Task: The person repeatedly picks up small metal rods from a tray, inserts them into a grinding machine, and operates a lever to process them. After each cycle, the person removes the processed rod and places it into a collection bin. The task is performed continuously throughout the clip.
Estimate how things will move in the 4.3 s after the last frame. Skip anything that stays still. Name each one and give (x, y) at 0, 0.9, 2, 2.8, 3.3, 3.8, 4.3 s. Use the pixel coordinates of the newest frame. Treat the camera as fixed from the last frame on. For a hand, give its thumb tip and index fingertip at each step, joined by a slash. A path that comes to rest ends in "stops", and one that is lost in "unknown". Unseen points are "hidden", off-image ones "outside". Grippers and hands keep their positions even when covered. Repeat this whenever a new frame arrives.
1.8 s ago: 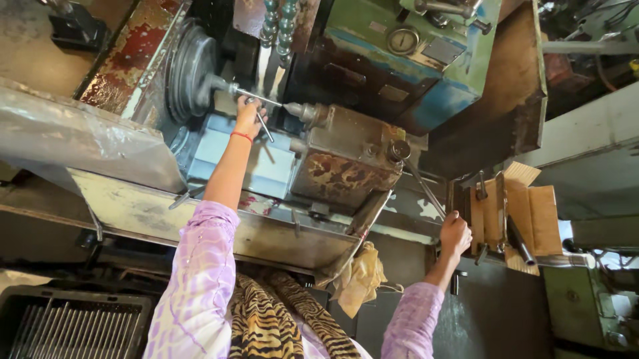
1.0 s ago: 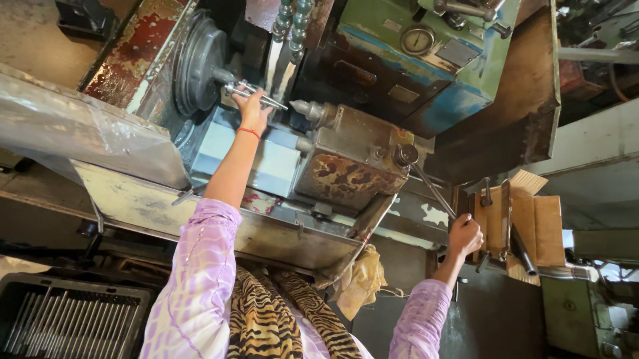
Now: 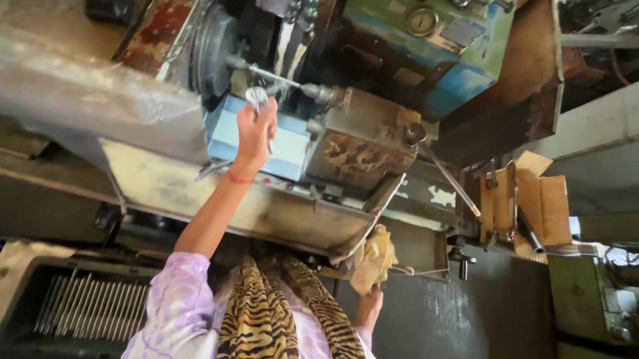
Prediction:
small steel rod: (264, 126) (112, 278) (147, 280) (155, 299) (113, 276) (127, 290) (129, 294)
ring-shaped driving clamp with screw: (257, 96) (98, 269) (105, 299) (120, 317) (65, 296) (122, 281) (118, 291)
flat steel snap gauge: (315, 196) (307, 179) (136, 324) (157, 317) (278, 234) (332, 174) (328, 190)
left hand: (271, 100)/(268, 115) (81, 256)/(101, 256) (82, 276)/(86, 267) (104, 294)/(103, 301) (75, 274)/(80, 282) (140, 281)/(128, 279) (134, 271)/(134, 295)
right hand: (374, 283)/(370, 291) (315, 157)/(323, 167) (172, 278)/(169, 287) (169, 287)/(180, 290) (292, 207)/(284, 208) (328, 156)/(340, 160) (160, 280)/(161, 287)

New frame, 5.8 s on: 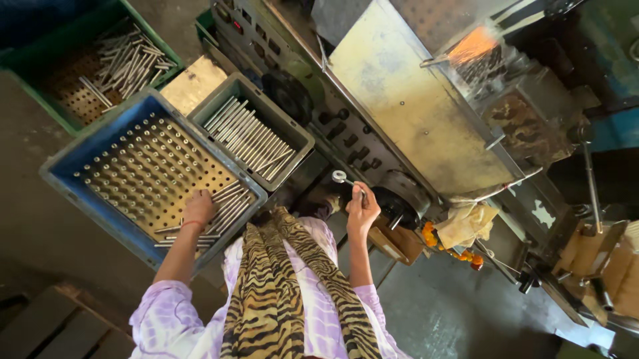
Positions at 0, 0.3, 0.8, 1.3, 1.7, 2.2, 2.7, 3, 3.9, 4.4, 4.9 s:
long steel tailstock lever: (592, 187) (592, 187) (592, 187) (592, 187) (592, 187) (592, 187) (592, 187) (592, 187) (592, 187) (576, 192) (563, 193)
small steel rod: (221, 191) (219, 188) (309, 158) (332, 164) (333, 174) (345, 170) (364, 173) (355, 177) (435, 139) (468, 66) (466, 62)
ring-shaped driving clamp with screw: (340, 177) (331, 174) (329, 152) (341, 160) (341, 175) (355, 163) (375, 167) (381, 162) (437, 137) (473, 39) (469, 42)
left hand: (223, 198)/(210, 188) (224, 184)/(217, 189) (308, 159)/(311, 156) (341, 168)/(343, 152) (345, 185)/(349, 168) (366, 175)/(363, 166) (386, 180)/(385, 171) (388, 170)/(390, 164) (453, 146)/(450, 142) (499, 36)/(486, 27) (488, 33)/(478, 21)
right hand: (356, 187)/(355, 183) (347, 184)/(348, 180) (350, 168)/(346, 160) (362, 179)/(358, 173) (365, 178)/(351, 188) (370, 183)/(373, 180) (382, 189)/(387, 184) (384, 196)/(383, 199) (448, 170)/(439, 175) (597, 204)/(589, 219) (585, 220)/(570, 229)

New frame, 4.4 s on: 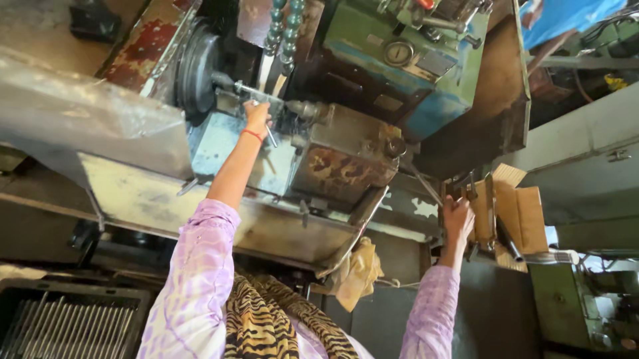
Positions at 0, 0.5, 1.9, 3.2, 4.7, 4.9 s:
small steel rod: (260, 94) (260, 99) (253, 99) (205, 171) (101, 304) (124, 297)
small steel rod: (267, 128) (267, 121) (261, 97) (259, 95) hidden hidden
ring-shaped driving clamp with screw: (255, 104) (257, 104) (241, 89) (238, 86) hidden hidden
ring-shaped driving clamp with screw: (238, 87) (239, 90) (231, 93) (220, 150) (82, 295) (91, 300)
flat steel snap gauge: (305, 212) (305, 212) (305, 212) (305, 212) (299, 197) (231, 243)
left hand: (275, 91)/(260, 87) (268, 89)/(254, 82) (260, 79)/(239, 76) (237, 155)/(231, 163) (63, 283)/(78, 266) (70, 285)/(69, 266)
right hand: (448, 186)/(452, 200) (451, 201)/(447, 211) (453, 202)/(449, 214) (367, 282)/(367, 286) (298, 175)/(306, 179) (237, 228)/(239, 226)

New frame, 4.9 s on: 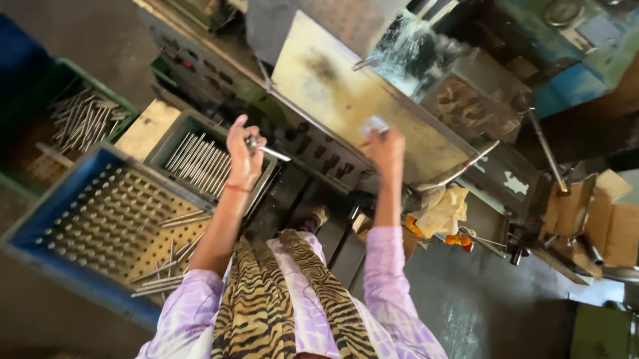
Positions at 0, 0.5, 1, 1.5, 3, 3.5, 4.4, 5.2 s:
small steel rod: (270, 152) (267, 171) (269, 173) (275, 161) (250, 159) (237, 171) (254, 172) (245, 187)
ring-shaped driving clamp with screw: (252, 143) (252, 155) (252, 162) (250, 160) (249, 151) (236, 162) (274, 125) (306, 175)
flat steel snap gauge: (374, 128) (275, 172) (281, 179) (299, 176) (438, 124) stops
left hand: (245, 124)/(245, 113) (257, 156)/(259, 148) (246, 138)/(242, 143) (243, 137)/(244, 135) (268, 142)/(259, 160) (253, 150)/(246, 169) (262, 162)/(255, 163) (185, 221)/(180, 226)
right hand: (369, 127)/(367, 129) (273, 163)/(277, 174) (283, 176)/(281, 179) (299, 173)/(298, 176) (344, 138)/(342, 139) (274, 157)/(270, 169) (297, 139)/(295, 135) (322, 185)/(322, 182)

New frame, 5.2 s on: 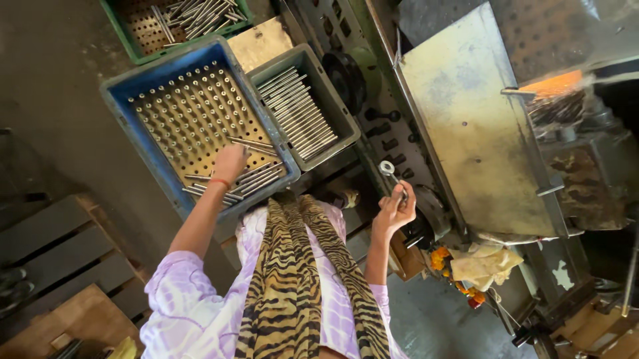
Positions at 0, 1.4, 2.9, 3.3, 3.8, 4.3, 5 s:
long steel tailstock lever: (631, 269) (631, 269) (631, 269) (631, 269) (606, 267) (601, 263) (609, 263)
small steel rod: hidden hidden hidden hidden (577, 76) (561, 82) (558, 74)
small steel rod: (234, 160) (395, 160) (502, 178) (543, 174) (552, 105) (551, 100) (567, 78)
ring-shaped driving clamp with screw: (387, 169) (402, 159) (513, 179) (550, 172) (568, 80) (563, 78) (565, 56)
left hand: (254, 148)/(247, 150) (407, 170)/(411, 159) (506, 193)/(510, 184) (552, 189)/(552, 181) (594, 87)/(585, 76) (586, 74)/(577, 63) (589, 66)/(571, 46)
right hand: (398, 186)/(399, 182) (416, 184)/(401, 186) (495, 223)/(493, 228) (536, 211)/(529, 218) (631, 282)/(615, 300) (615, 295)/(592, 302) (621, 298)/(598, 303)

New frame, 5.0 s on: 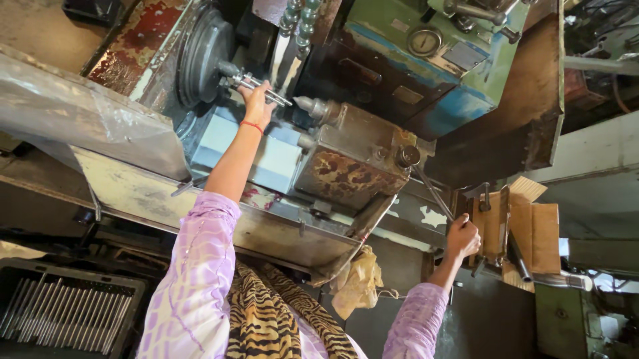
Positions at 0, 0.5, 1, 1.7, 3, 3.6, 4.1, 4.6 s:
small steel rod: (260, 93) (258, 89) (261, 90) (244, 142) (49, 358) (18, 349) (100, 334) (99, 339)
ring-shaped driving clamp with screw: (237, 81) (236, 80) (237, 81) (243, 126) (61, 335) (17, 336) (111, 297) (177, 308)
left hand: (271, 73)/(249, 64) (271, 71)/(246, 62) (272, 70)/(246, 61) (258, 127)/(254, 134) (70, 318)/(59, 336) (37, 310)/(49, 323) (121, 314)/(114, 307) outside
right hand: (467, 209)/(461, 222) (460, 218)/(456, 230) (453, 228)/(458, 237) (357, 290)/(359, 291) (106, 296)/(109, 307) (55, 317)/(60, 306) (146, 299)/(149, 288) (199, 311)/(201, 302)

